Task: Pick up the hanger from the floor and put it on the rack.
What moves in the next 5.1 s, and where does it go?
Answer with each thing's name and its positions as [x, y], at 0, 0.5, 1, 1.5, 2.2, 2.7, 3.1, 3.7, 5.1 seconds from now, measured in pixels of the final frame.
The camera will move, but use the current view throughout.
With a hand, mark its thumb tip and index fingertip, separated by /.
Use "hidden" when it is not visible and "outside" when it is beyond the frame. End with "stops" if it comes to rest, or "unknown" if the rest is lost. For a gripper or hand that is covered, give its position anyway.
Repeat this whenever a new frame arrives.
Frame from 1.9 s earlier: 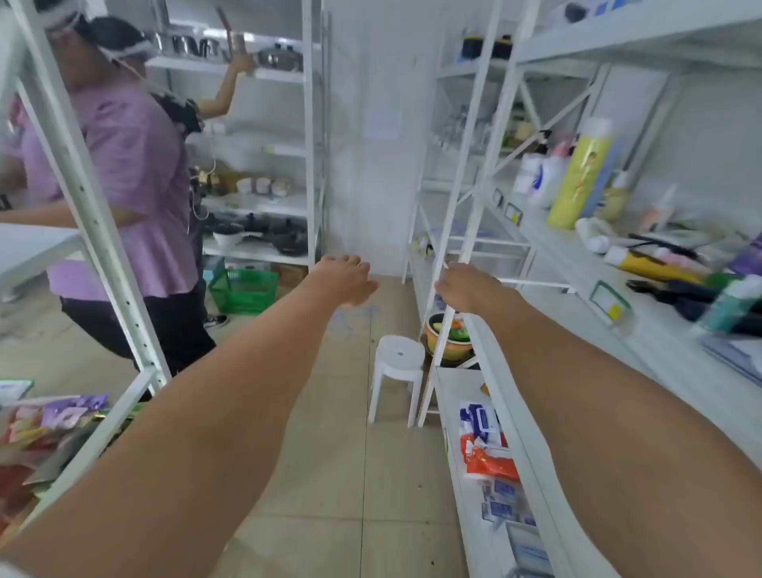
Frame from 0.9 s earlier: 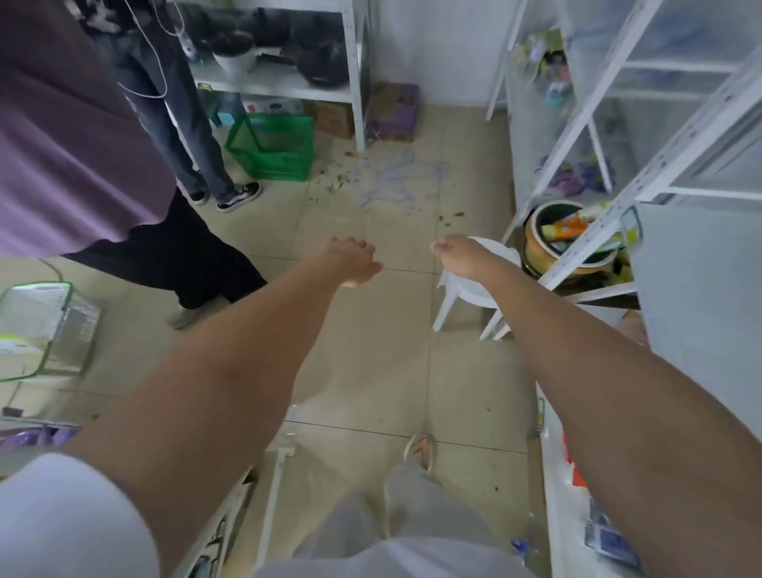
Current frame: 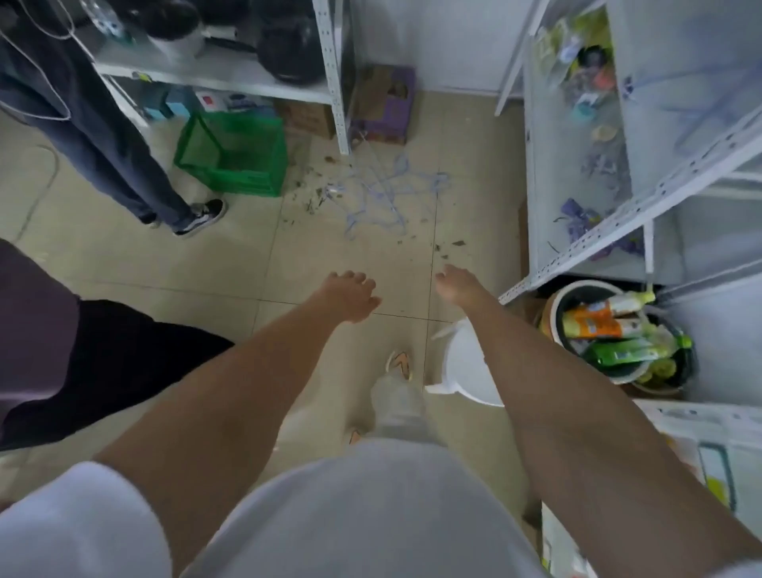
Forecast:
lavender wire hanger: hidden hidden hidden [373, 143] [371, 178] [375, 179] [375, 162] [375, 170] [388, 148]
bunch of lavender wire hangers: hidden hidden hidden [368, 169] [368, 169] [366, 171] [373, 160] [360, 153] [364, 131]
left hand: [378, 298]/[367, 284] [384, 188]/[374, 189] [395, 148]/[387, 160] [373, 173]/[367, 176] [354, 187]/[353, 189] [362, 174]/[366, 176] [365, 166]/[369, 172] [352, 158]/[358, 159] [356, 136]/[360, 141]
right hand: [440, 275]/[445, 270] [436, 175]/[444, 182] [425, 135]/[427, 146] [391, 168]/[393, 177] [378, 191]/[383, 188] [375, 188]/[379, 190] [380, 171]/[385, 176] [387, 189]/[388, 196] [396, 173]/[394, 178]

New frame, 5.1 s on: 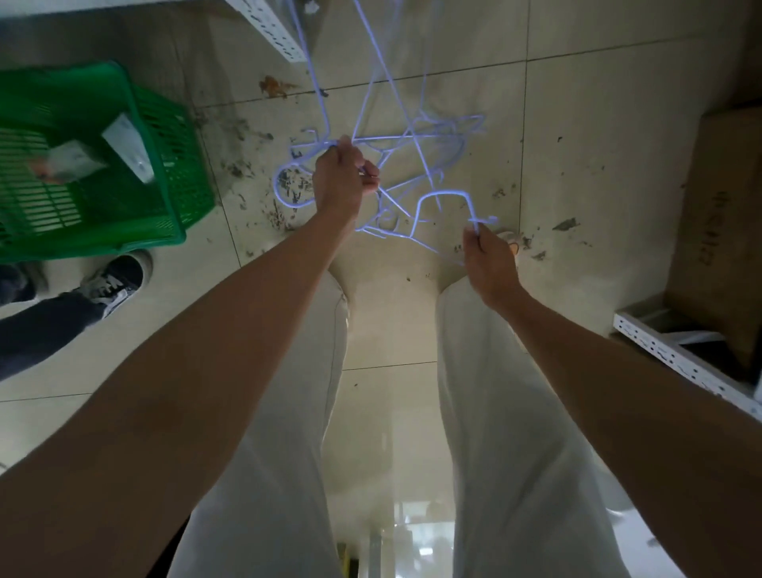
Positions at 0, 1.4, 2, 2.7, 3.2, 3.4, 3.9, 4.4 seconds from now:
bunch of lavender wire hangers: [363, 125] [732, 88] hidden hidden hidden hidden hidden hidden

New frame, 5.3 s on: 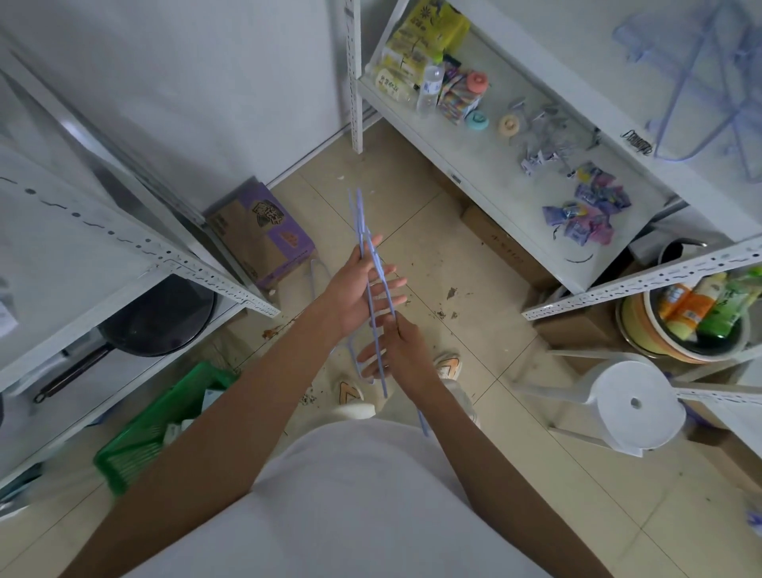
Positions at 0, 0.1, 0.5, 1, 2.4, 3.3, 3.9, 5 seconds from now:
lavender wire hanger: [381, 304] [383, 302] [392, 310] [415, 308] [454, 310] [671, 97] [750, 89] outside
bunch of lavender wire hangers: [371, 298] [369, 296] [375, 309] [407, 308] [450, 313] [664, 91] [698, 12] outside
left hand: [377, 247]/[379, 237] [370, 243]/[375, 231] [378, 262]/[388, 253] [386, 274]/[395, 282] [439, 313]/[443, 340] [675, 114]/[694, 137] [700, 44]/[699, 70] [578, 91]/[544, 81]
right hand: [385, 316]/[373, 327] [390, 314]/[374, 329] [395, 304]/[372, 323] [430, 302]/[419, 345] [455, 279]/[443, 284] [702, 22]/[692, 61] outside [635, 54]/[640, 22]

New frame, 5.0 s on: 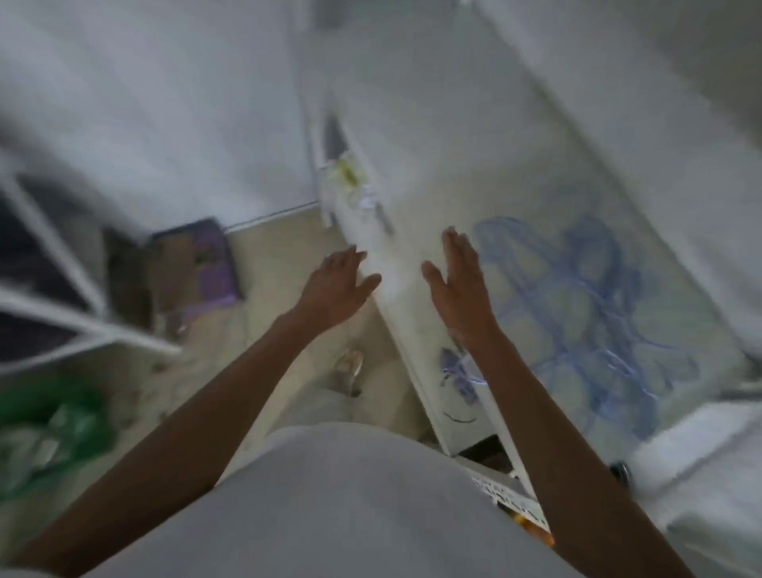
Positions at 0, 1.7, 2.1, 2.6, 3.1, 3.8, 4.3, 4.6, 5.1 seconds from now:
lavender wire hanger: hidden [233, 397] [245, 398] [237, 400] [240, 398] [187, 413] [162, 420] [164, 426] [129, 416]
lavender wire hanger: hidden [230, 360] [230, 360] [230, 360] [230, 360] [230, 360] [237, 373] [241, 369] [201, 386]
left hand: [375, 277]/[362, 252] [210, 417]/[208, 419] [228, 424]/[225, 423] [222, 414]/[225, 427] [240, 398]/[235, 412] [181, 421]/[174, 445] [146, 437]/[140, 465] [157, 438]/[152, 457] [137, 425]/[135, 439]
right hand: [427, 264]/[450, 234] [237, 379]/[243, 376] [243, 392]/[246, 389] [234, 367]/[248, 376] [255, 365]/[252, 387] [249, 370]/[257, 377] [216, 375]/[214, 377] [218, 364]/[214, 378] [200, 366]/[202, 370]

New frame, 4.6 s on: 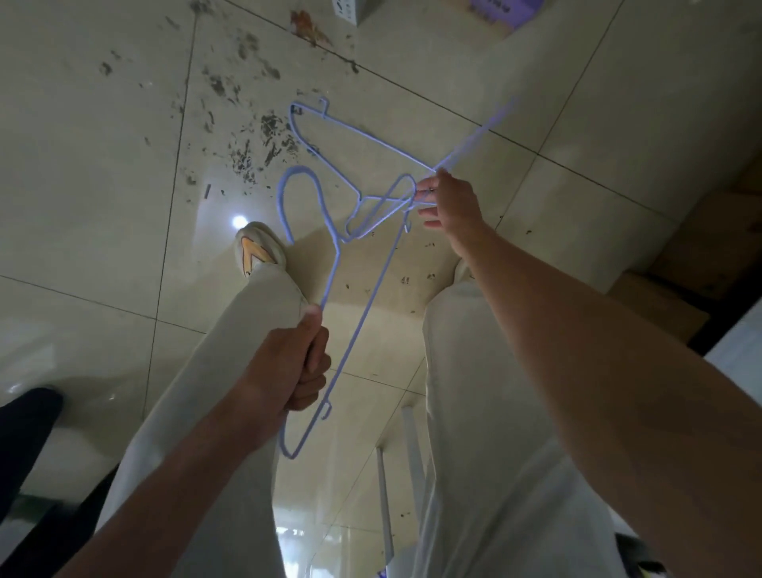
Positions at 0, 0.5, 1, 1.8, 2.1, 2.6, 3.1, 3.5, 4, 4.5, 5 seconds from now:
lavender wire hanger: [348, 304] [348, 346] hidden hidden hidden hidden outside outside hidden hidden hidden
lavender wire hanger: [435, 179] [404, 206] [614, 331] hidden hidden outside outside outside hidden hidden hidden
left hand: [319, 306]/[306, 360] [333, 335]/[334, 415] outside unknown
right hand: [441, 173]/[417, 192] [484, 235]/[472, 236] outside unknown

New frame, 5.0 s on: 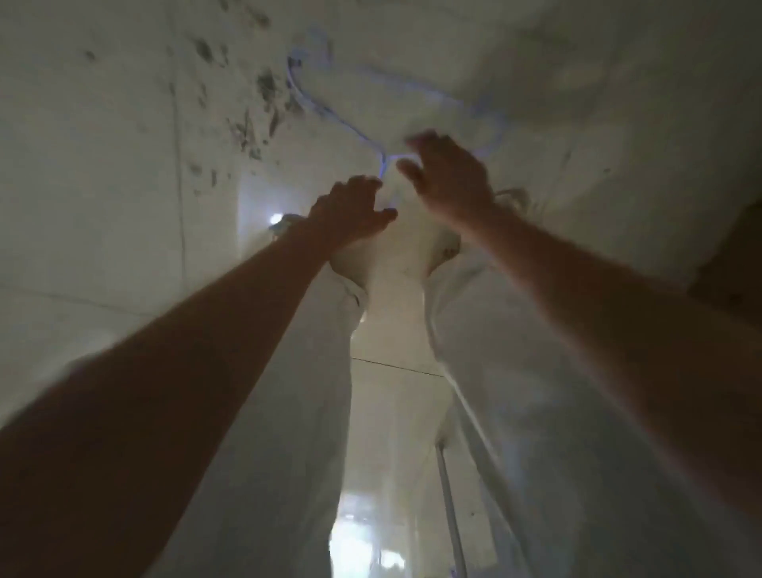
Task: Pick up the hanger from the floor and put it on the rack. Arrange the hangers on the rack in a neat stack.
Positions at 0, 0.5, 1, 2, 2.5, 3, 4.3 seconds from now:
lavender wire hanger: [393, 113] [410, 157] [536, 141] hidden hidden hidden hidden
left hand: [393, 210]/[374, 176] [387, 200]/[377, 192] [446, 155]/[426, 199] unknown
right hand: [408, 158]/[415, 137] [439, 176]/[437, 159] [529, 227]/[521, 231] unknown

